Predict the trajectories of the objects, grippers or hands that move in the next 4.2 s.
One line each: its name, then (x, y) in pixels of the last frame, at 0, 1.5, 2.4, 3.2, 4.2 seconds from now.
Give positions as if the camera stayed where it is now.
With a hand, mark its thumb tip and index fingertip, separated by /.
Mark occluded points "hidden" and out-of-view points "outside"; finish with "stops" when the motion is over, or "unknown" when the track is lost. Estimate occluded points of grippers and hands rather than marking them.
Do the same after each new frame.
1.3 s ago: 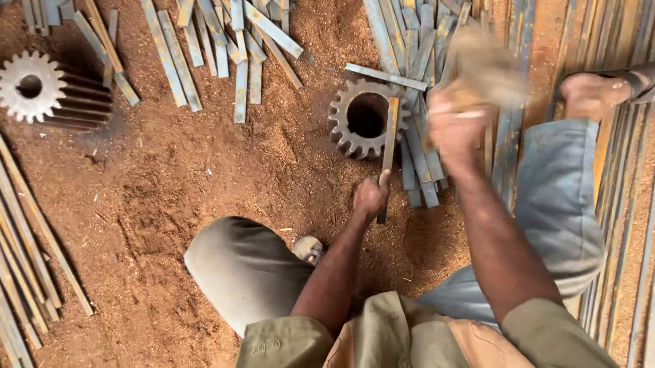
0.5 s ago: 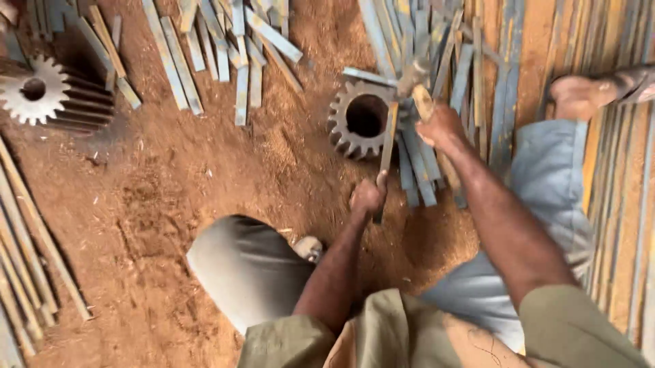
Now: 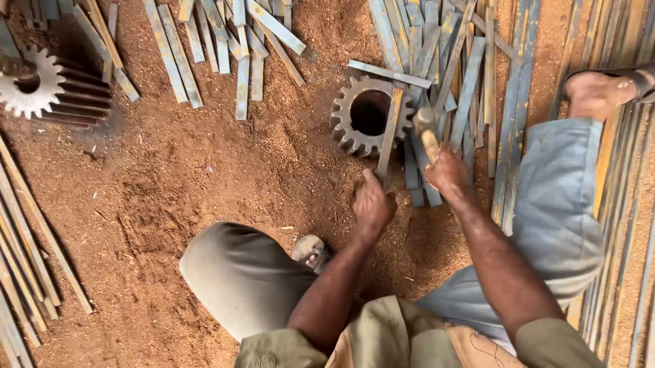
wooden-handled hammer: (431, 145) (429, 156) (467, 85) (505, 112) (459, 102)
rusty flat metal strip: (388, 143) (396, 108) (408, 102) (403, 102) (398, 145)
left hand: (384, 186)/(375, 176) (382, 160)/(381, 135) (394, 171)/(388, 135) (394, 166)/(388, 132) (390, 201)/(386, 174)
right hand: (433, 164)/(447, 147) (418, 194)/(431, 209) (477, 138)/(469, 146) (487, 158)/(471, 170) (476, 140)/(465, 167)

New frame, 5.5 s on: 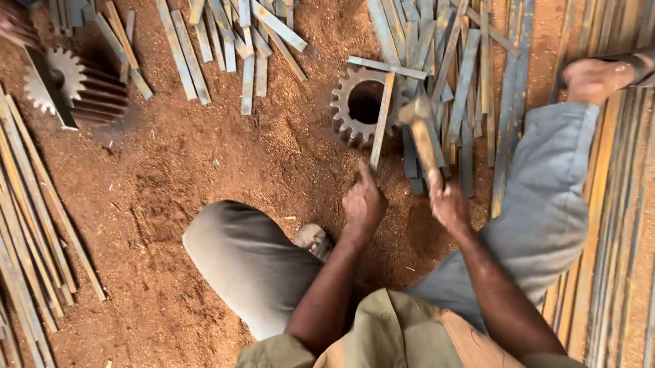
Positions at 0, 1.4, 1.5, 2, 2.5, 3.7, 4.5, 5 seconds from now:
wooden-handled hammer: (424, 143) (420, 149) (417, 150) (408, 152) (413, 159) (423, 112) (421, 143) (420, 140)
rusty flat metal strip: (381, 125) (379, 118) (378, 116) (386, 95) (383, 139) (388, 129) (390, 134) (393, 99)
left hand: (370, 182)/(360, 161) (377, 131)/(397, 134) (376, 149)/(384, 150) (382, 147)/(381, 125) (376, 158)/(377, 151) (378, 168)/(384, 188) (380, 160)/(392, 177) (385, 124)/(407, 116)
right hand: (435, 176)/(436, 197) (426, 188)/(426, 189) (424, 188)/(422, 193) (413, 187)/(409, 197) (415, 192)/(416, 204) (432, 138)/(431, 144) (426, 185)/(435, 187) (419, 186)/(428, 186)

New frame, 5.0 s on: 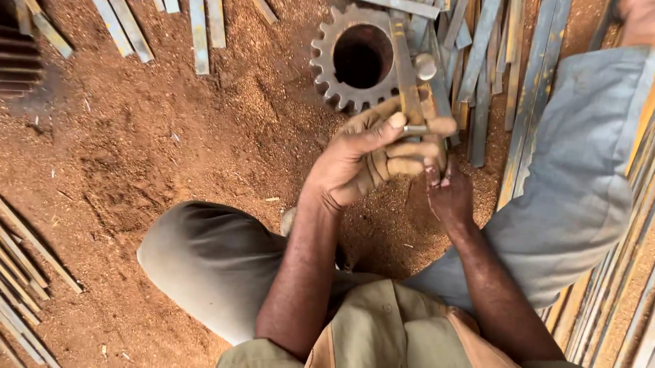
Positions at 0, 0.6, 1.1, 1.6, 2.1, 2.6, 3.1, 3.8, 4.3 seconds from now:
wooden-handled hammer: (431, 106) (427, 111) (430, 120) (449, 108) (430, 93) (469, 66) (500, 41) (429, 118) (430, 113)
rusty flat metal strip: (405, 74) (389, 103) (389, 78) (387, 96) (386, 108) (389, 109) (388, 115) (382, 87) (395, 95)
left hand: (393, 116)/(424, 96) (368, 103)/(414, 120) (376, 150)/(368, 110) (378, 155)/(376, 120) (377, 161)/(377, 127) (381, 174)/(378, 138) (378, 182)/(375, 145) (378, 140)/(376, 144) (381, 117)/(405, 105)
right hand: (429, 165)/(439, 163) (432, 173)/(440, 163) (431, 176)/(428, 180) (447, 171)/(442, 171) (469, 130)/(459, 136) (476, 121)/(461, 126) (488, 111)/(480, 113) (440, 161)/(440, 179) (436, 159)/(433, 177)

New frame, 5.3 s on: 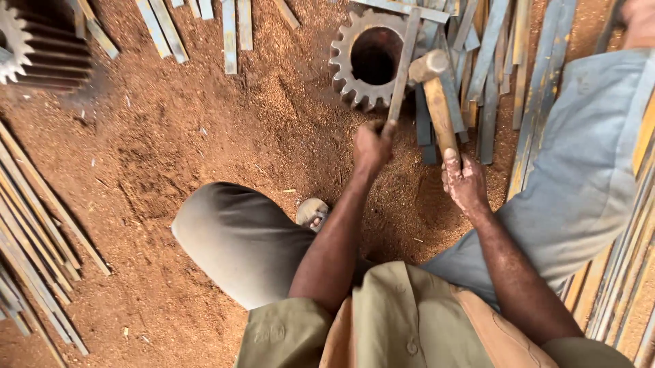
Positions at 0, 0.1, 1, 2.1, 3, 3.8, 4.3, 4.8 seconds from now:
wooden-handled hammer: (438, 106) (439, 110) (558, 36) (471, 56) (427, 111) (432, 112) (591, 115) (525, 111)
rusty flat metal strip: (402, 72) (402, 76) (399, 82) (398, 94) (395, 75) (381, 45) (408, 57) (400, 61)
left hand: (391, 123)/(390, 128) (392, 122)/(389, 131) (392, 125)/(387, 145) (390, 134)/(386, 148) (381, 120)/(373, 120) (416, 34)/(403, 57) (436, 42)/(424, 65) (416, 40)/(419, 49)
right hand: (448, 156)/(445, 170) (454, 155)/(451, 171) (546, 123)/(506, 140) (476, 112)/(466, 129) (415, 136)/(449, 110) (416, 139)/(432, 124) (526, 148)/(523, 153) (486, 176)/(513, 173)

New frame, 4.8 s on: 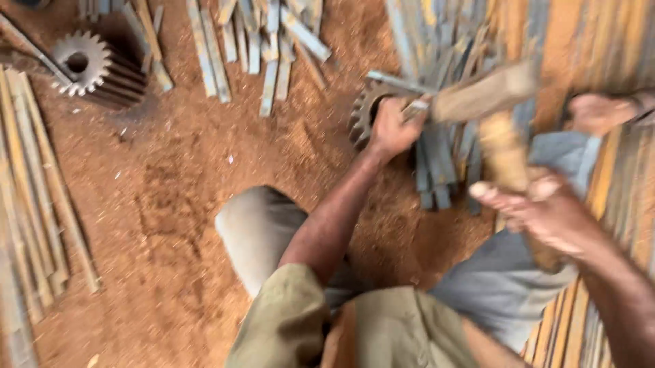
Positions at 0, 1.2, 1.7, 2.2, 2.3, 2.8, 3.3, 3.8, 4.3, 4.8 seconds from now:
wooden-handled hammer: (505, 151) (428, 173) (478, 127) (437, 126) (437, 140) (438, 144) (437, 143) (440, 138) (432, 152) (455, 138)
rusty flat metal strip: (412, 110) (405, 124) (401, 131) (401, 132) (406, 121) (435, 101) (433, 100) (430, 102) (407, 125) (410, 117)
left hand: (425, 97)/(426, 104) (397, 152)/(378, 152) (394, 162)/(393, 179) (395, 158)/(395, 173) (399, 152)/(400, 167) (425, 130)/(438, 124) (423, 123)/(433, 117) (421, 125)/(433, 118) (390, 148)/(403, 164) (393, 177)/(397, 143)
right hand: (479, 198)/(499, 201) (415, 187)/(425, 194) (451, 148)/(463, 144) (434, 152)/(442, 139) (428, 173)/(439, 161) (418, 167)/(417, 164) (423, 161)/(420, 160) (422, 159)/(417, 158) (422, 178)/(435, 164) (446, 166)/(452, 162)

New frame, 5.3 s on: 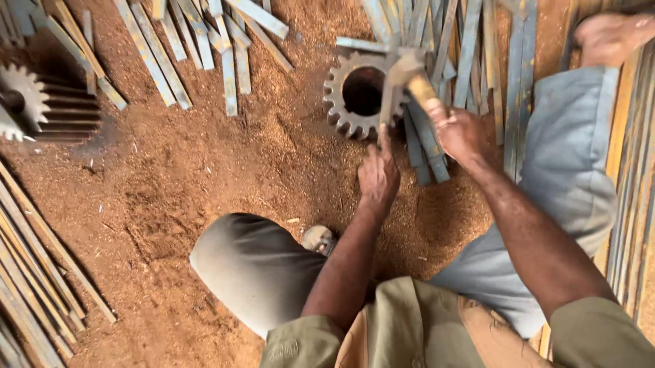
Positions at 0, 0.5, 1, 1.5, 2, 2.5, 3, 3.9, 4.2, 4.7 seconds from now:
wooden-handled hammer: (426, 98) (527, 53) (524, 19) (435, 92) (431, 112) (432, 107) (427, 109) (471, 82) (441, 80) (433, 120)
rusty flat metal strip: (388, 94) (391, 105) (393, 111) (386, 102) (402, 87) (404, 86) (388, 100) (380, 86) (382, 85) (385, 98)
left hand: (381, 163)/(378, 128) (384, 170)/(383, 140) (386, 176)/(381, 144) (381, 173)/(370, 140) (388, 106)/(406, 105) (389, 95)/(407, 94) (371, 130)/(402, 147) (362, 150)/(370, 116) (366, 145)/(371, 112) (383, 140)/(382, 146)
right hand: (437, 120)/(439, 119) (490, 70)/(465, 76) (499, 58)/(475, 63) (431, 114)/(441, 118) (428, 134)/(431, 130) (429, 131)/(425, 129) (426, 128)/(429, 129) (470, 96)/(445, 96) (444, 112)/(442, 110) (439, 149)/(433, 149)

